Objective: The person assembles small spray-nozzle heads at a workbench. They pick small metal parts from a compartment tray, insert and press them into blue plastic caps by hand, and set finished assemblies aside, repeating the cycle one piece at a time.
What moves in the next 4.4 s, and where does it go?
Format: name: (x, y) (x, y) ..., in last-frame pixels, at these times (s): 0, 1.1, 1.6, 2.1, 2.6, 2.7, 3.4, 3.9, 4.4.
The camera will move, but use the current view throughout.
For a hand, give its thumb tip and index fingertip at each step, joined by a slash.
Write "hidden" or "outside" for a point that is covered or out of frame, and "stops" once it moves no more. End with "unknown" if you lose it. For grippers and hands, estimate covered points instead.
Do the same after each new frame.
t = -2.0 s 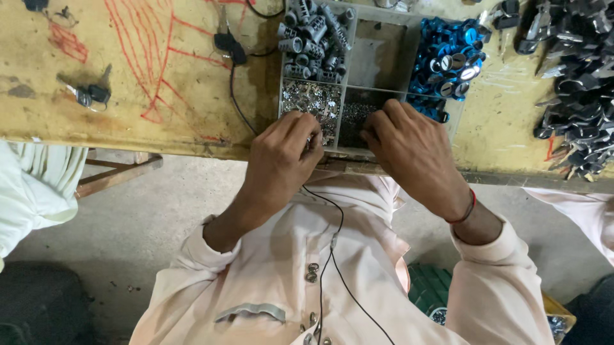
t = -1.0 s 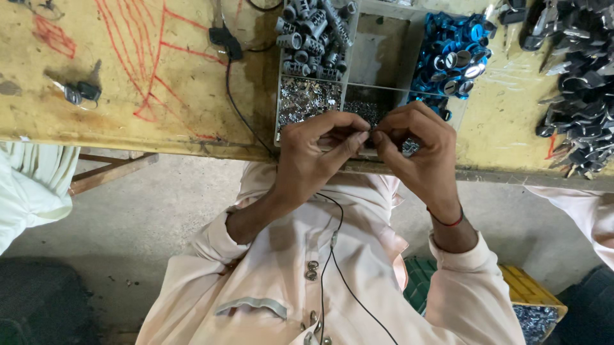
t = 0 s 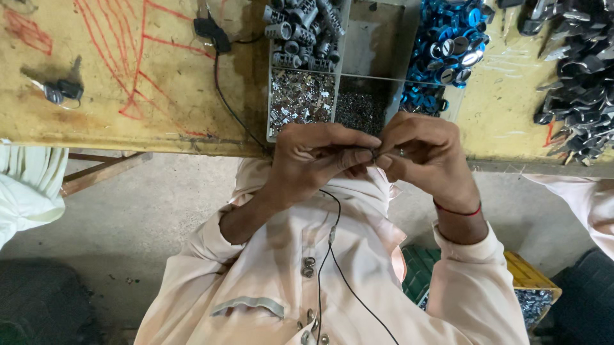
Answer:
small silver metal plate: (374, 153) (375, 156) (373, 155) (373, 151) (373, 147) (374, 146) (376, 142) (385, 147) (372, 140)
right hand: (381, 162)/(384, 154) (381, 160)/(381, 148) (381, 161)/(382, 152) (378, 159)/(391, 145) (417, 132)/(425, 125) (418, 129)/(426, 122) (402, 133)/(412, 130) (391, 152)/(392, 149) (377, 146)/(381, 141)

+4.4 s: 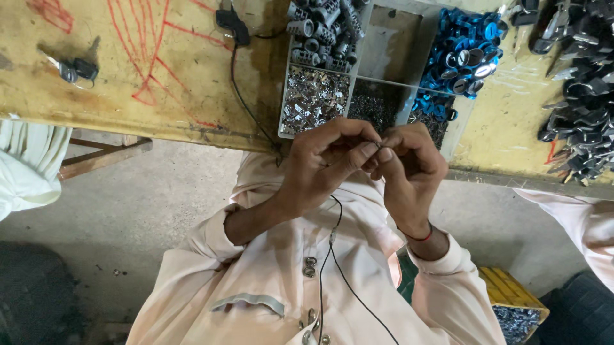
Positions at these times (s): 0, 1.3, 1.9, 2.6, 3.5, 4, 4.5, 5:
grey slotted lock cylinder: hidden (346, 47) (379, 152) (377, 156) (371, 175) (375, 170) (380, 166) (375, 163)
blue metal-faced cap: hidden hidden hidden hidden hidden (434, 115) (389, 167) (377, 163)
small silver metal plate: (379, 145) (376, 170) (366, 154) (368, 154) hidden hidden hidden hidden
left hand: (369, 149)/(375, 140) (368, 173)/(372, 163) (363, 158)/(359, 155) (364, 160)/(358, 157) (365, 183)/(368, 171) (360, 182)/(371, 175) (362, 180)/(364, 174) (357, 178)/(362, 170)
right hand: (383, 151)/(388, 147) (361, 53)/(374, 36) (384, 149)/(390, 136) (387, 169)/(384, 155) (418, 131)/(428, 125) (425, 130)/(435, 116) (402, 164)/(405, 153) (383, 164)/(387, 158)

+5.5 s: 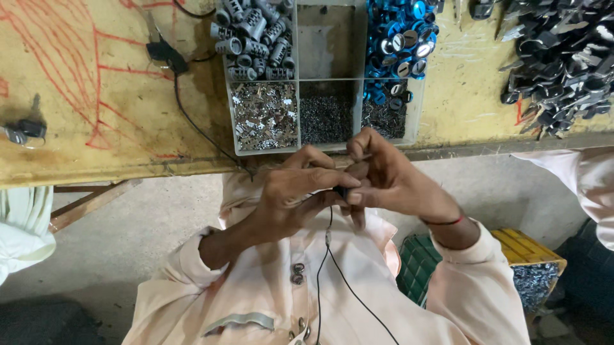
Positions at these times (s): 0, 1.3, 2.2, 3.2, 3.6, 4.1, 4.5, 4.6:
grey slotted lock cylinder: (338, 191) (354, 159) (457, 72) stops
blue metal-faced cap: (344, 193) hidden hidden (455, 84) stops
small silver metal plate: hidden hidden hidden (295, 134) (322, 144) (344, 147) (353, 152) (355, 152)
left hand: (344, 198)/(352, 177) (342, 164)/(353, 142) (301, 142)/(294, 127) (290, 138)/(287, 129) (316, 146)/(311, 139) (332, 149)/(334, 138) (338, 156)/(344, 143) (335, 161)/(346, 148)
right hand: (360, 195)/(360, 159) (387, 153)/(376, 135) (477, 100)/(506, 75) (353, 127)/(352, 119) (353, 135)/(357, 129) (356, 144)/(354, 143) (357, 152)/(354, 153) (357, 154)/(354, 155)

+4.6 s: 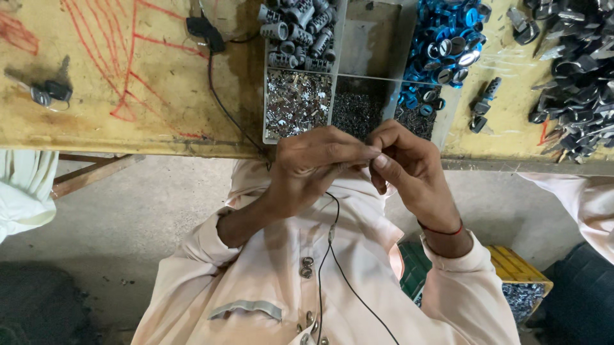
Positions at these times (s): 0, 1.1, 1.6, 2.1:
small silver metal plate: (376, 153) (352, 148) (372, 161) (369, 167)
left hand: (355, 160)/(371, 148) (349, 151)/(350, 141) (365, 160)/(366, 150) (363, 168)/(365, 161)
right hand: (377, 155)/(373, 156) (402, 133)/(412, 127) (384, 171)/(388, 160) (376, 177)/(382, 163)

